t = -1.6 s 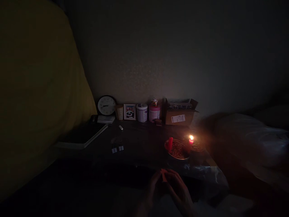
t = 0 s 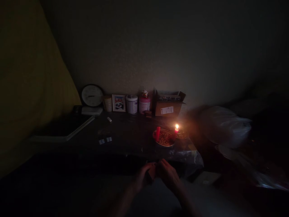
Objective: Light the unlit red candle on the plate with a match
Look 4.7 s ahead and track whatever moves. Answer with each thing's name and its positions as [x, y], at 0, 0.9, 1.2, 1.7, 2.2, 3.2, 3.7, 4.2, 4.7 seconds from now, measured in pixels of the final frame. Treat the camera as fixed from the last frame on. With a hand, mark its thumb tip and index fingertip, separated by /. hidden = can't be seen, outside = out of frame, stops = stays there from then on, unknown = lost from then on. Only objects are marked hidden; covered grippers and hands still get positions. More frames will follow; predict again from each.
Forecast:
small brown matchbox: [151, 173] [151, 174] [151, 173] [149, 172] [150, 170] [148, 166] [148, 166] [152, 161] [151, 163]
left hand: [153, 164]/[156, 164] [153, 163]/[157, 165] [152, 163]/[155, 162] [152, 163]/[155, 162] [151, 162]/[154, 160] [148, 158]/[150, 155] [149, 159]/[151, 157] [152, 163]/[152, 155] [150, 160]/[150, 156]
right hand: [159, 168]/[158, 171] [158, 166]/[157, 169] [160, 164]/[159, 164] [158, 166]/[155, 165] [158, 166]/[155, 164] [154, 168]/[152, 162] [150, 172]/[150, 161] [155, 166]/[154, 160] [162, 160]/[159, 159]

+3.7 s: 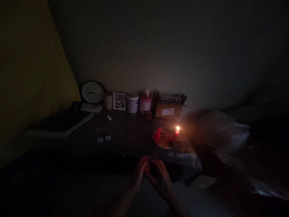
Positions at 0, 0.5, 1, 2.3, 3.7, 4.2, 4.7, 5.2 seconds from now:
small brown matchbox: [146, 168] [151, 163] [150, 164] [152, 169] [134, 167] [129, 169] stops
wooden matchstick: hidden hidden hidden hidden [176, 153] [179, 147] [173, 141] [169, 136]
left hand: [147, 160]/[150, 158] [150, 164]/[151, 156] [149, 162]/[149, 157] [151, 165]/[153, 165] [138, 162]/[136, 162] [131, 163]/[130, 162] [131, 165]/[132, 164] [132, 164]/[134, 163]
right hand: [149, 173]/[149, 163] [154, 168]/[153, 162] [161, 162]/[158, 161] [167, 161]/[166, 160] [181, 158]/[178, 156] [184, 150]/[179, 149] [177, 145]/[174, 143] [172, 139]/[170, 139]

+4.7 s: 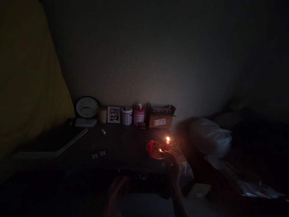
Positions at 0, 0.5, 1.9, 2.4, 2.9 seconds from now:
wooden matchstick: [163, 151] [159, 147] [154, 141] [154, 140] [169, 143]
right hand: [166, 155]/[164, 154] [162, 149]/[160, 149] [156, 142]/[155, 143] [157, 143]/[156, 144] [173, 145]/[171, 147]

